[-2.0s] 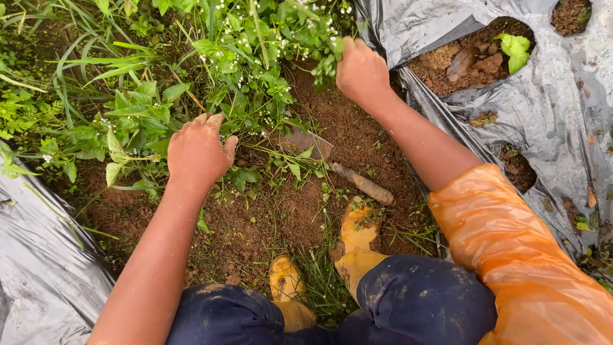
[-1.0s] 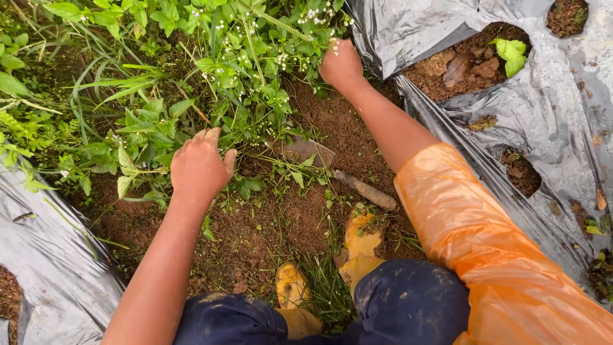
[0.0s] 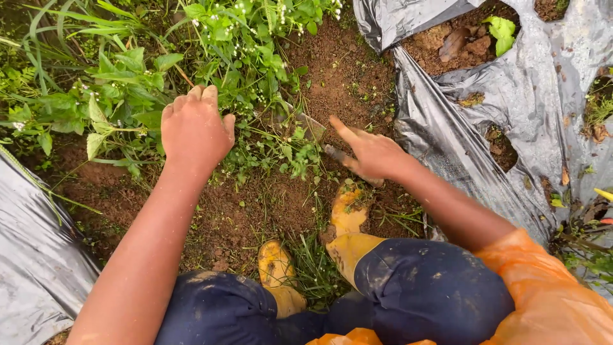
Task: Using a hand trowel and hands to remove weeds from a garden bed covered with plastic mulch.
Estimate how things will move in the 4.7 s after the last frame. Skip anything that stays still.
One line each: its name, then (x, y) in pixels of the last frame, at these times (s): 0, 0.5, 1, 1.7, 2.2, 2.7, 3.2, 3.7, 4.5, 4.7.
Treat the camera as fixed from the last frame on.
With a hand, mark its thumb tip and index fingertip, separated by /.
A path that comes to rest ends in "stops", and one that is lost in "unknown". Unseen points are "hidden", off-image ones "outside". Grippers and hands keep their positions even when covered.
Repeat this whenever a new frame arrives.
cleaver-like hand trowel with wooden handle: (324, 145) (324, 146) (383, 125) (396, 86) (366, 125) (409, 70) (347, 70) (337, 81) (299, 111) (293, 117)
left hand: (228, 118)/(210, 90) (235, 125)/(222, 100) (226, 122)/(220, 113) (187, 113)/(195, 108) (159, 134)/(165, 133) (105, 135)/(114, 137) (79, 131)/(63, 125) (207, 77)/(169, 52) (170, 152)/(149, 135) (164, 148)/(145, 134)
right hand: (343, 161)/(333, 129) (341, 176)/(342, 162) (387, 168)/(392, 154) (393, 142)/(405, 121) (365, 158)/(377, 145) (422, 123)/(428, 118) (348, 105)/(346, 96) (333, 111)/(334, 105) (301, 132)/(301, 125) (294, 135)/(294, 128)

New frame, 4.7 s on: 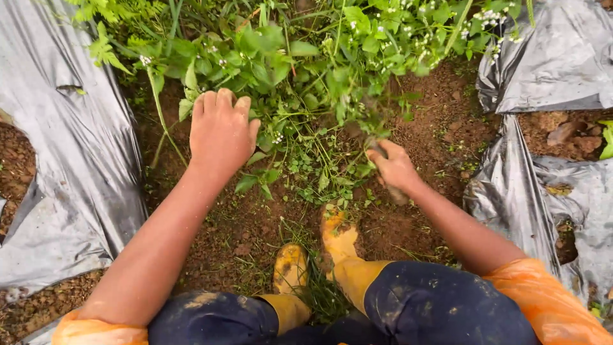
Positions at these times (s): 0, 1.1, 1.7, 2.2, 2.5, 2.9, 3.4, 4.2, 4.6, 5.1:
cleaver-like hand trowel with wooden handle: (370, 134) (348, 136) (362, 129) (337, 145) (331, 158) (361, 126) (337, 124) (326, 107) (313, 116) (316, 130)
large bunch of broad-leaved weeds: (239, 72) (239, 72) (239, 72) (239, 72) (239, 72) (239, 72) (239, 72) (227, 102) (231, 112) (230, 109)
left hand: (254, 125)/(243, 106) (247, 127)/(236, 113) (249, 124)/(238, 113) (242, 112)/(240, 103) (242, 114)/(238, 104) (239, 118)/(233, 104) (237, 122)/(229, 107) (214, 144)/(215, 140) (214, 158)/(214, 152) (235, 149)/(218, 136)
right hand: (373, 155)/(372, 147) (361, 161)/(357, 155) (360, 150)/(365, 143) (351, 164)/(352, 160) (346, 173)/(348, 171) (360, 150)/(359, 145) (340, 152)/(339, 147) (331, 129)/(336, 122) (318, 148)/(320, 135) (327, 153)/(325, 140)

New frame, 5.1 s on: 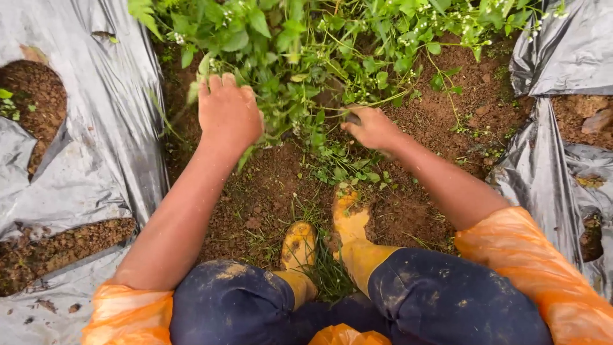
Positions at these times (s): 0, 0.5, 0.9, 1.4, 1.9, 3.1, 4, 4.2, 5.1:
cleaver-like hand trowel with wooden handle: (337, 103) (347, 122) (355, 137) (366, 88) (358, 100) (343, 108) (352, 108) (343, 99) (327, 71)
large bunch of broad-leaved weeds: (254, 72) (262, 73) (268, 82) (259, 114) stops
left hand: (255, 113)/(240, 98) (258, 85)/(242, 65) (256, 87)/(244, 65) (250, 97)/(234, 77) (238, 109)/(218, 105) (131, 124)/(110, 108) (137, 125)/(110, 105) stops
right hand: (347, 127)/(346, 115) (353, 143)/(349, 128) (367, 147)/(368, 142) (365, 119)/(366, 110) (369, 128)/(372, 126) (354, 125)/(338, 102) (351, 96)/(347, 99) (347, 83)/(343, 93) (343, 83)/(345, 99)

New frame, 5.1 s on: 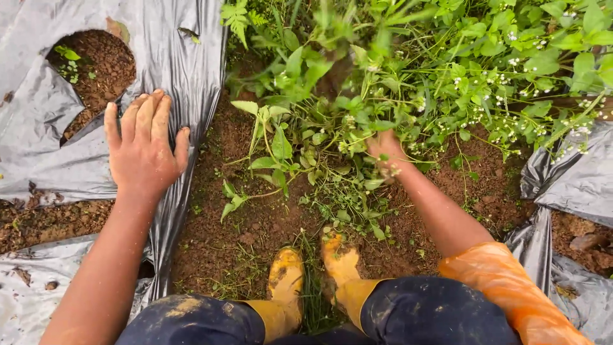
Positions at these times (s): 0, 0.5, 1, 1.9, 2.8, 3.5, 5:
cleaver-like hand trowel with wooden handle: (359, 120) (349, 114) (342, 110) (348, 172) hidden hidden (366, 199)
large bunch of broad-leaved weeds: (292, 139) (292, 139) (292, 139) (298, 149) (294, 167) (300, 154) (306, 167)
right hand: (370, 135)/(368, 149) (356, 147)/(356, 149) (352, 143)/(357, 138) (362, 189)/(358, 170) (367, 173)/(371, 174) (359, 176)/(358, 168) (389, 221)/(375, 213)

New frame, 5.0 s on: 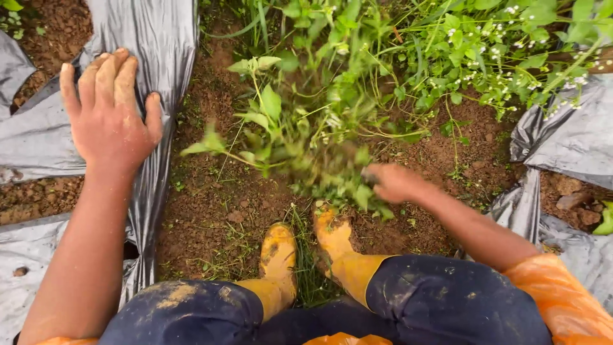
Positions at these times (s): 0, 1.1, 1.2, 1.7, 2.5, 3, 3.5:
cleaver-like hand trowel with wooden handle: (356, 169) (373, 153) (382, 133) (365, 172) (377, 165) (386, 161) (387, 171)
large bunch of broad-leaved weeds: (292, 134) (302, 126) (300, 131) (307, 139) (283, 205) (280, 200) (280, 200)
left hand: (151, 92)/(132, 65) (167, 91)/(138, 60) (184, 93)/(153, 61) (213, 105)/(189, 72) (203, 100)/(167, 66) (227, 109)/(208, 72) (293, 179)/(280, 135)
right hand: (380, 189)/(366, 182) (390, 179)/(383, 172) (395, 167)/(388, 161) (386, 188)/(379, 185) (344, 211)/(334, 201) (407, 197)/(406, 179) (393, 200)/(402, 186)

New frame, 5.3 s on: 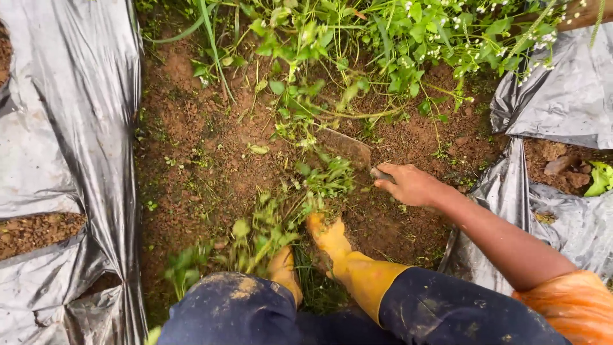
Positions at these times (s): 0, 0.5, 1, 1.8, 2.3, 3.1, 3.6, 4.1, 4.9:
cleaver-like hand trowel with wooden handle: (358, 160) (371, 128) (371, 162) (429, 157) (410, 150) (362, 186) (478, 141) (426, 153) (412, 103)
left hand: (213, 292)/(203, 272) (192, 344)/(190, 323) unknown
right hand: (382, 175)/(378, 170) (383, 172)/(383, 167) (386, 190)/(390, 180) (424, 192)/(419, 186) (413, 178)/(412, 173) (383, 215)/(380, 202) (473, 180)/(479, 170) (434, 187)/(435, 177) (407, 126)/(408, 118)

